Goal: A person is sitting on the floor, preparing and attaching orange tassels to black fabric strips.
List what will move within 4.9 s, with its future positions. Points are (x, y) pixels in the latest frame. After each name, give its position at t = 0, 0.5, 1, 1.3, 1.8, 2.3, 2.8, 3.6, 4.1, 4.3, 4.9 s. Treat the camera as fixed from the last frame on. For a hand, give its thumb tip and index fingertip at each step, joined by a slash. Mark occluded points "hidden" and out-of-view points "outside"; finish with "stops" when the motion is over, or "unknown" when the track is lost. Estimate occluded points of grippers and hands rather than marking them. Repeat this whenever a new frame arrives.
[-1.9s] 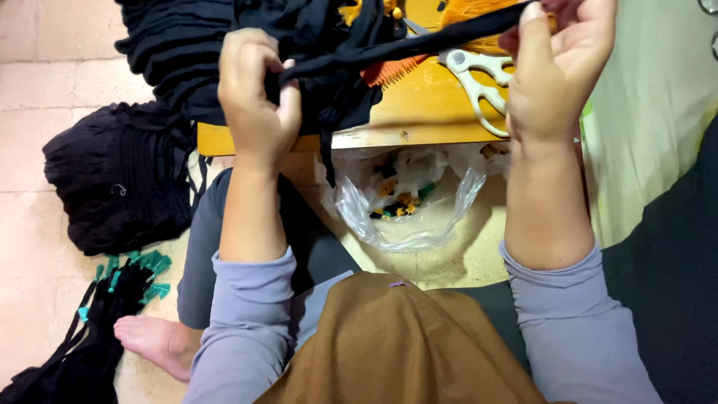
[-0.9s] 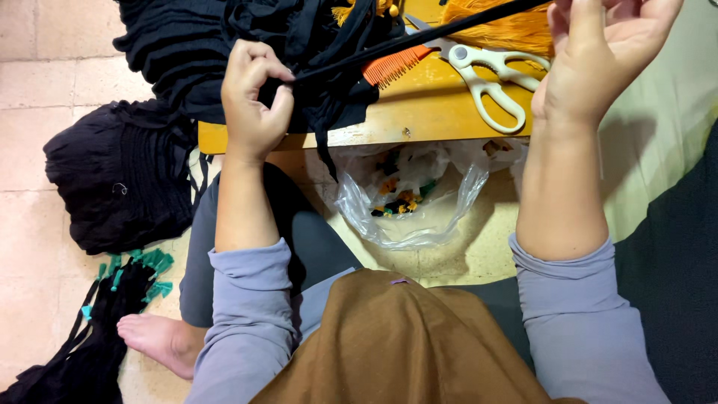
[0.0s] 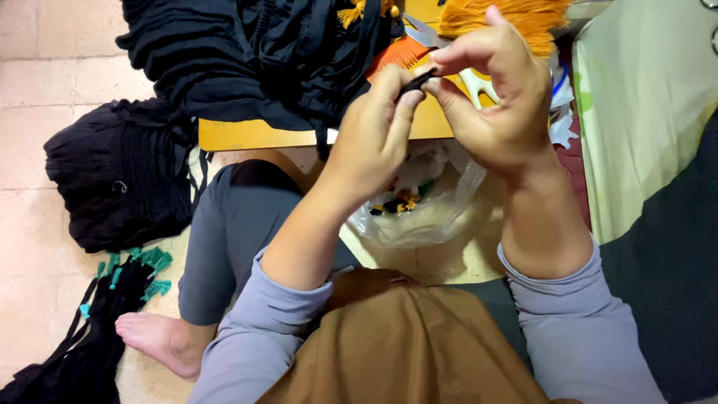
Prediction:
black fabric strap: (415, 83) (388, 86) (380, 76) (359, 147) (363, 147) (363, 148) (374, 151) (385, 155) (385, 160) (370, 151) (379, 148)
white-handled scissors: (471, 81) (467, 61) (492, 52) (440, 73) (427, 104) (421, 102) (435, 107) (444, 107) (451, 112) (466, 85) (440, 54)
left hand: (414, 94)/(411, 104) (384, 96)/(390, 110) (372, 73)/(379, 91) (359, 56)/(359, 74) (361, 51)/(355, 70) (377, 64)/(372, 75) (392, 75)/(389, 79) (403, 86)/(398, 88) (408, 92)/(404, 96) (385, 72)/(375, 85) (390, 64)/(392, 70)
right hand: (430, 77)/(444, 60) (488, 95)/(503, 60) (505, 99)/(528, 31) (454, 124)/(442, 67) (438, 157)/(423, 102) (429, 153)/(418, 111) (443, 150)/(431, 118) (453, 150)/(445, 120) (461, 152)/(451, 126) (475, 138)/(467, 91) (453, 104)/(474, 53)

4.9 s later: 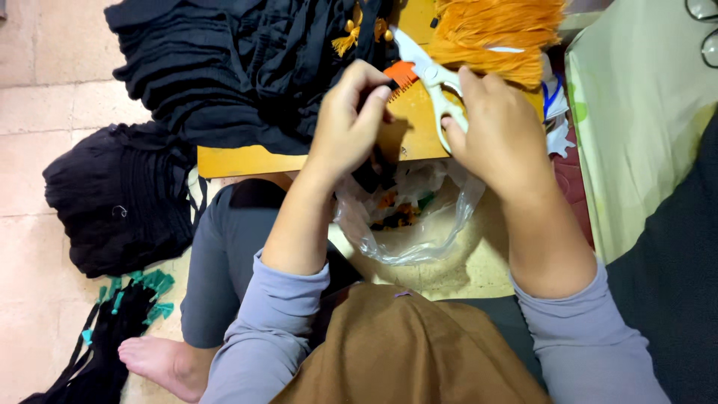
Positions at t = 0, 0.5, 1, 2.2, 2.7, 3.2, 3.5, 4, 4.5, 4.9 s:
black fabric strap: (376, 171) (383, 171) (398, 131) (383, 157) stops
white-handled scissors: (433, 79) (451, 75) (503, 62) stops
thick bundle of orange threads: hidden hidden (471, 43) (445, 71) (421, 59) (384, 88) (397, 90) (391, 92) (385, 96) (383, 96)
left hand: (384, 88)/(386, 95) (389, 117)/(386, 105) (402, 124)/(406, 109) (365, 85)/(367, 89) (414, 74)/(418, 65) (392, 84)/(399, 80) (415, 99)/(416, 71) (401, 90)/(404, 81) (396, 88)/(403, 76) (398, 87)/(400, 73)
right hand: (448, 122)/(466, 72) (472, 104)/(482, 61) (474, 69)/(480, 42) (448, 70)/(435, 58) (423, 68)/(413, 55) (430, 63)/(421, 69) (414, 74)/(419, 79) (406, 78)/(414, 82) (405, 79)/(414, 85) (411, 76)/(414, 80)

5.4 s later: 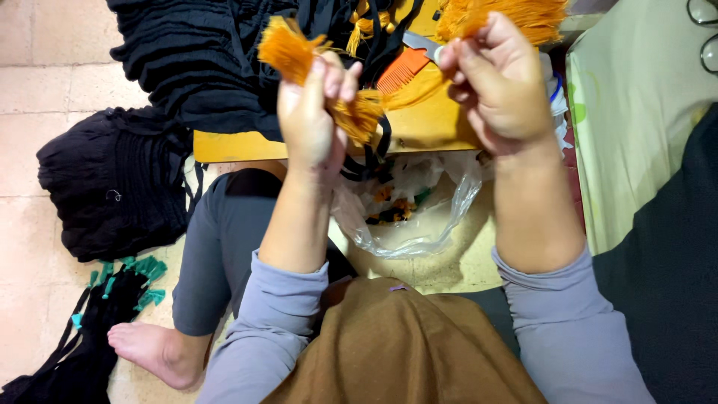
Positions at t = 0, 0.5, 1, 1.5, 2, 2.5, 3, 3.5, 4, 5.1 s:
thick bundle of orange threads: (320, 81) (337, 88) (391, 106) (398, 101) (392, 97) (385, 103) (386, 108) (380, 108) (367, 108) (339, 85)
small bunch of orange threads: (467, 31) (443, 123) (435, 140) stops
small bunch of orange threads: hidden hidden hidden hidden hidden (417, 66) (424, 69) (417, 72) (415, 79) (438, 130)
left hand: (321, 60)/(325, 80) (341, 59)/(340, 73) (391, 88)/(400, 87) (412, 99)/(410, 82) (403, 97)/(402, 76) (393, 90)/(397, 78) (385, 90)/(394, 81) (388, 95)/(395, 84) (376, 91)/(374, 73) (354, 61)/(353, 51)
right hand: (457, 46)/(464, 43) (446, 89)/(451, 91) (427, 79)/(423, 83) (408, 80)/(417, 89) (402, 83)/(419, 90) (412, 73)/(417, 81) (403, 83)/(405, 90) (397, 90)/(411, 102) (397, 91)/(397, 86) (389, 117)/(396, 55)

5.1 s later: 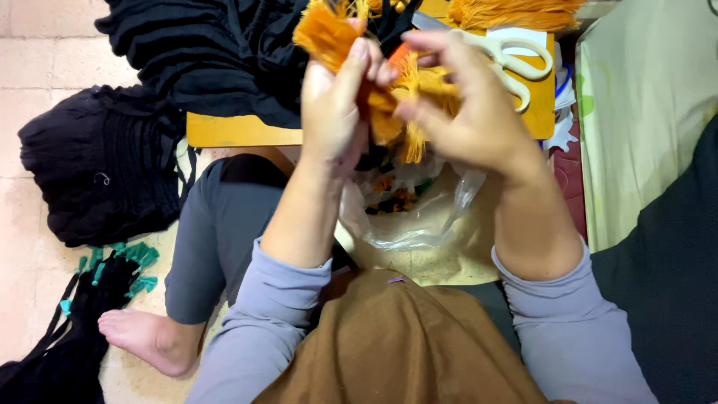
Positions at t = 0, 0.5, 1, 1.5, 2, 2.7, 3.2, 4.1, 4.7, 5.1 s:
thick bundle of orange threads: (353, 70) (516, 11) (521, 25) stops
small bunch of orange threads: (413, 118) (413, 118) (413, 118) (436, 81) (439, 58) (447, 70) (448, 46) (423, 48) (421, 51) (408, 50)
left hand: (363, 44)/(362, 33) (396, 54)/(392, 17) (384, 67)/(383, 51) (392, 78)/(393, 64) (437, 73)/(437, 86) (433, 87)/(437, 97) (425, 77)/(438, 87) (418, 71)/(432, 91) (419, 68)/(431, 83) (409, 66)/(425, 80)
right hand: (398, 106)/(408, 40) (523, 30)/(534, 11) (425, 78)/(431, 70) (437, 57)/(437, 64) (443, 43)/(441, 51) (463, 33)/(463, 39) (429, 55)/(392, 61) (440, 55)/(442, 51) (432, 55)/(436, 52) (427, 58)/(433, 68)

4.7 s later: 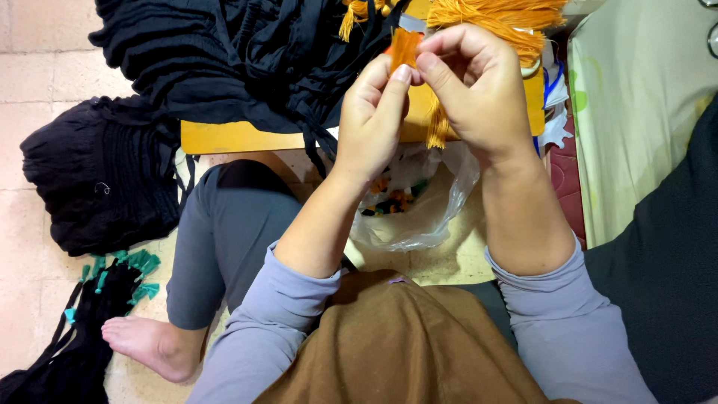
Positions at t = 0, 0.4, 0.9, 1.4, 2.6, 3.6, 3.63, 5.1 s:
small bunch of orange threads: (404, 52) (391, 51) (379, 50) (387, 73) (397, 68) (390, 63) (389, 64) (402, 104)
left hand: (404, 68)/(417, 83) (394, 67)/(411, 80) (384, 65)/(400, 81) (384, 93)/(392, 111) (395, 86)/(403, 107) (390, 81)/(401, 99) (388, 84)/(399, 102) (387, 131)/(414, 126)
right hand: (417, 55)/(420, 52) (412, 59)/(418, 68) (415, 55)/(408, 58) (439, 45)/(441, 50) (406, 75)/(411, 84) (430, 54)/(432, 65) (440, 52)/(441, 62) (422, 54)/(409, 61)

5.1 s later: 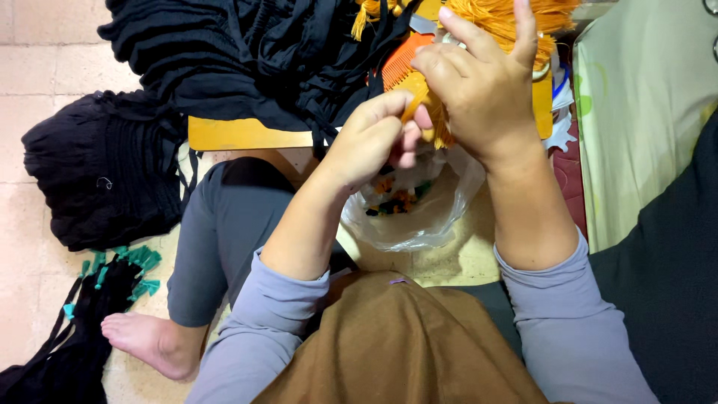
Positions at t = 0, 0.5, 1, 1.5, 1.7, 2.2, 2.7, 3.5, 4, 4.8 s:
small bunch of orange threads: (413, 105) (419, 112) (422, 87) (412, 83) (416, 79) (419, 90) (409, 78) (427, 87) (416, 81) (425, 87)
left hand: (397, 132)/(424, 127) (412, 106)/(438, 107) (413, 96)/(425, 119) (405, 90)/(416, 116) (409, 86)/(419, 110) (415, 97)/(437, 115) (402, 83)/(412, 108) (418, 115)/(431, 131) (412, 84)/(430, 65) (421, 99)/(430, 103)
right hand: (433, 56)/(420, 63) (428, 67)/(427, 53) (436, 52)/(428, 48) (428, 73)/(410, 60) (429, 85)/(407, 36) (422, 69)/(420, 61) (434, 80)/(424, 51) (445, 71)/(432, 53) (413, 81)/(410, 78) (421, 83)/(423, 84)

